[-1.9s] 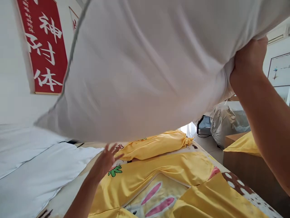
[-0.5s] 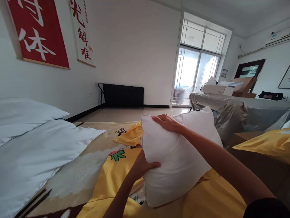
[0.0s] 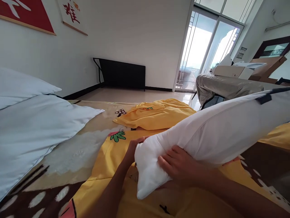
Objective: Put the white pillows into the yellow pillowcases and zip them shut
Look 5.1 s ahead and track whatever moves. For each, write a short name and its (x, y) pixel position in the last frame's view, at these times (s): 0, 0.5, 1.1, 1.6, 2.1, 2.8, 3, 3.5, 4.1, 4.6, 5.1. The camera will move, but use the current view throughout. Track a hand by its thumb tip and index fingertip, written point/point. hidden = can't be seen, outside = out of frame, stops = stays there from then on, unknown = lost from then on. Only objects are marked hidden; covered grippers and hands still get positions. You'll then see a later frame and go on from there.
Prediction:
white pillow: (213, 133) (212, 136) (213, 132) (235, 118) (211, 162) (219, 154) (219, 154) (211, 142) (211, 135) (223, 151) (245, 164)
yellow pillowcase with rabbit print: (147, 197) (147, 197) (147, 197) (147, 197) (147, 197) (147, 197) (147, 197) (147, 197) (147, 197) (147, 197) (158, 205)
left hand: (148, 146)/(148, 147) (145, 151)/(141, 152) (146, 145)/(146, 145) (158, 153)/(162, 152) (154, 167)/(157, 157) (177, 155)/(173, 152) (171, 151)/(170, 155) (161, 140)/(159, 148) (161, 139)/(156, 147) (157, 143)/(157, 148) (149, 167)/(150, 159)
right hand: (158, 188)/(159, 162) (161, 178)/(156, 163) (167, 157)/(161, 153) (185, 131)/(178, 133) (179, 151)/(175, 152) (181, 150)/(170, 149) (179, 151)/(168, 145) (176, 163)/(170, 129) (172, 157)/(169, 144) (188, 169)/(180, 161) (184, 165)/(179, 158)

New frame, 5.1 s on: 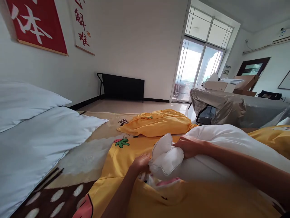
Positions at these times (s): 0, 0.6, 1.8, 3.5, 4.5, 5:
white pillow: (220, 151) (216, 143) (233, 153) hidden (208, 176) (222, 176)
yellow pillowcase with rabbit print: (161, 191) (150, 189) (160, 201) (161, 209) (147, 202) (144, 178)
left hand: (152, 166)/(152, 160) (148, 149)/(148, 150) (145, 155)/(144, 158) (158, 146)/(155, 145) (157, 162)/(154, 166) (157, 135)/(157, 135)
right hand: (180, 158)/(176, 154) (171, 165)/(170, 160) (176, 166)/(167, 155) unknown

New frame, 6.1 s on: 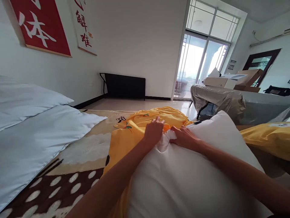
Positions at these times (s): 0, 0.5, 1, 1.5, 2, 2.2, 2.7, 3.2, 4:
white pillow: (195, 167) (209, 155) (204, 151) (210, 149) (214, 150) (211, 150) (210, 146) (208, 147) (206, 149)
yellow pillowcase with rabbit print: (127, 148) (139, 137) (143, 140) (149, 155) (160, 155) (153, 151) (149, 146) (151, 150) (152, 153)
left hand: (159, 128)/(162, 126) (155, 124)/(158, 123) (142, 144)/(144, 141) (155, 138)/(154, 128) (168, 134)/(165, 123) (161, 143)/(162, 138) (171, 166)/(165, 167) (187, 162)/(186, 163) (143, 154)/(140, 157)
right hand: (169, 141)/(170, 131) (184, 119)/(185, 114) (169, 154)/(166, 142) (175, 143)/(165, 138) (172, 138)/(165, 138) (172, 154)/(166, 145) (179, 147)/(169, 145) unknown

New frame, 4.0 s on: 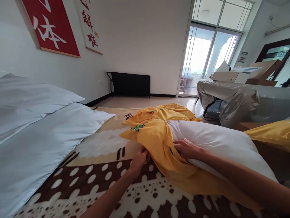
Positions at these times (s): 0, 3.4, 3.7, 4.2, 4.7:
white pillow: (217, 145) (198, 140) stops
yellow pillowcase with rabbit print: (161, 148) (165, 142) stops
left hand: (152, 149)/(149, 152) (136, 141)/(136, 143) (134, 135)/(135, 131) (132, 138)/(131, 138) unknown
right hand: (178, 150)/(176, 152) (143, 140)/(144, 143) (138, 148)/(139, 146) (136, 157)/(136, 158) (135, 156)/(138, 159)

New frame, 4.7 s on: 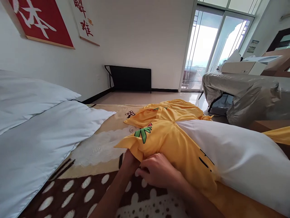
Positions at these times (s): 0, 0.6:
right hand: (143, 169)/(147, 173) (152, 143)/(153, 147)

